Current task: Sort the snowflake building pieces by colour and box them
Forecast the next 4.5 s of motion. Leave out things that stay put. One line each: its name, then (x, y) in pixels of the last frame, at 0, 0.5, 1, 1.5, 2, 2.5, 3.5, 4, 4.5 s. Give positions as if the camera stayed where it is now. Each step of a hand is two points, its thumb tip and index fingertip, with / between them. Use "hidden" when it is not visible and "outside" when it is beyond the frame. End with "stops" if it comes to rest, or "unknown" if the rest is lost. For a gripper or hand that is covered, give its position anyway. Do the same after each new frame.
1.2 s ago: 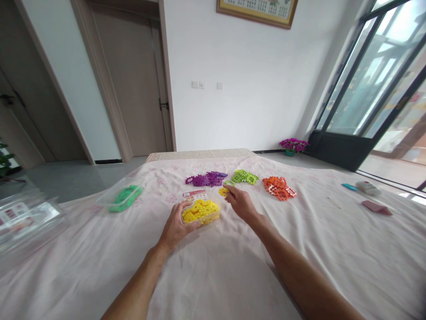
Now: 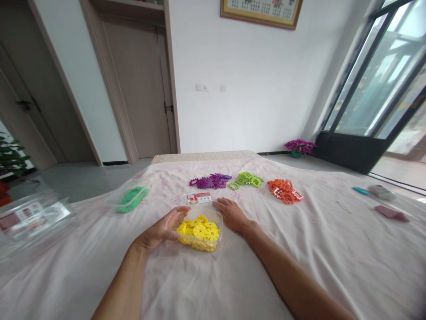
clear box of yellow pieces: (199, 233) (198, 234) (200, 229) (197, 216) (196, 217) (204, 218) (208, 218) stops
clear lid with red and white label: (200, 201) (205, 205) (212, 191) (198, 203) (196, 207) (204, 208) (207, 208) stops
left hand: (179, 237)/(188, 209) (176, 233)/(186, 205) (184, 235)/(184, 201) (182, 216)/(177, 198) (182, 211)/(177, 200) (191, 213)/(185, 199) (192, 212)/(191, 205) stops
right hand: (219, 211)/(212, 204) (221, 210)/(221, 211) (227, 202)/(226, 204) (218, 212)/(215, 213) (216, 208)/(214, 212) (222, 197)/(219, 200) (223, 198)/(226, 201) (223, 199)/(228, 202) (226, 195)/(225, 199)

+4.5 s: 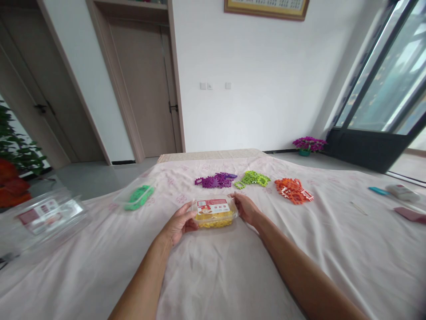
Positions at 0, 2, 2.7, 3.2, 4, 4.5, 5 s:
clear box of yellow pieces: (214, 217) (161, 196) stops
clear lid with red and white label: (214, 207) (160, 187) stops
stack of clear plastic containers: (50, 218) (36, 222) (58, 224) (90, 231) (84, 235) (80, 236) (80, 236)
left hand: (198, 212)/(196, 203) (31, 223)/(20, 216) (40, 223)/(42, 213) (66, 229)/(71, 216) (38, 222)/(61, 212) (39, 206)/(50, 204) (55, 206)/(61, 207)
right hand: (232, 194)/(231, 198) (232, 203)/(228, 200) stops

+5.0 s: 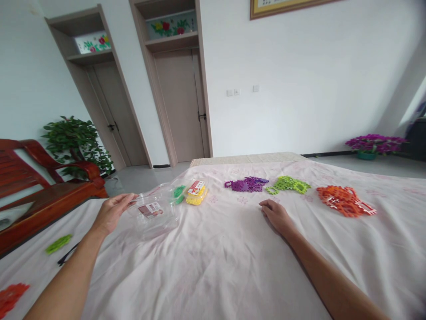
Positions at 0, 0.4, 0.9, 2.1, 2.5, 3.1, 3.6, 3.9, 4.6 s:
clear plastic box: (158, 199) (157, 198) (211, 195) (240, 227) (240, 225) (240, 228) (240, 228) (240, 228) (228, 219)
clear lid with red and white label: hidden hidden hidden hidden hidden hidden (243, 198) (263, 188) (274, 183)
left hand: (133, 195)/(135, 196) (130, 192)/(130, 192) (187, 196)/(190, 200) unknown
right hand: (264, 208)/(260, 206) (264, 208)/(260, 206) (265, 201)/(258, 197) (254, 207)/(248, 204) (254, 207)/(249, 204) (266, 202)/(263, 194) (260, 212)/(252, 197) (270, 199)/(267, 198) (271, 189)/(272, 185)

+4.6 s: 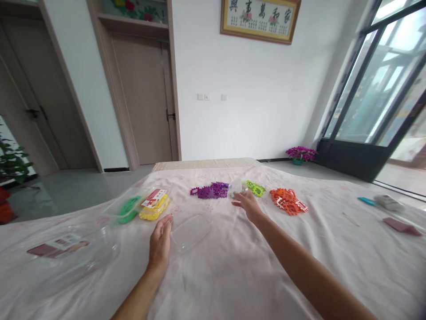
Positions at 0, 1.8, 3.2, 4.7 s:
clear plastic box: (190, 233) (186, 233) (175, 228) (179, 235)
clear lid with red and white label: (238, 189) (223, 188) (215, 199) (213, 205)
pile of purple snowflake pieces: (212, 191) (212, 191) (209, 206) (218, 230)
left hand: (170, 222)/(171, 216) (166, 221)/(160, 213) (157, 222)/(147, 217) (159, 229)/(156, 220)
right hand: (235, 196)/(235, 191) (242, 190)/(237, 186) (231, 197)/(225, 199) (230, 197)/(217, 202)

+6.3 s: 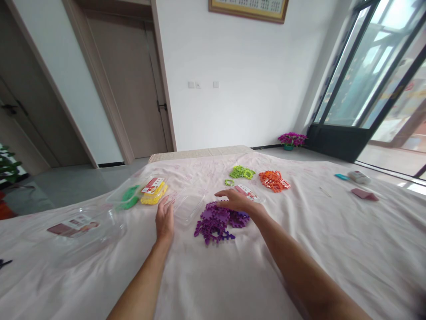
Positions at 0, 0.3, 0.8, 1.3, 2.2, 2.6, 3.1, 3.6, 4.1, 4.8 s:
purple lattice snowflake piece: hidden hidden (210, 188) (187, 200) (181, 206) stops
purple open-frame snowflake piece: hidden hidden hidden hidden hidden (212, 202) (205, 181) (193, 196) stops
left hand: (173, 204)/(168, 196) (171, 203)/(169, 195) (175, 200)/(169, 191) (185, 212)/(178, 191) (181, 202)/(179, 192) (179, 200)/(176, 192) (181, 201)/(179, 192) (182, 201)/(181, 191) (184, 205)/(178, 189) (189, 211)/(183, 194)
right hand: (218, 204)/(215, 196) (215, 206)/(212, 202) (218, 195)/(215, 184) (196, 205)/(191, 195) (213, 205)/(205, 200) (222, 214)/(215, 202) (215, 193)/(209, 179) (207, 203)/(194, 196) (208, 193)/(201, 191) (213, 221)/(204, 212)

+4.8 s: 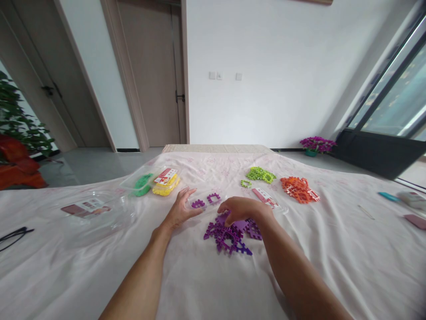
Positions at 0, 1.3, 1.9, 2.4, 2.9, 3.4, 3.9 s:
solid purple square snowflake piece: (222, 218) (201, 204) stops
narrow purple snowflake piece: (210, 230) (210, 230) (210, 230) (207, 231) (212, 196) hidden hidden
right hand: (228, 226)/(218, 214) (206, 200)/(203, 198) (221, 208)/(215, 206) (212, 233)/(208, 223) (218, 192)/(214, 192) (217, 204)/(211, 204) (215, 203)/(214, 206)

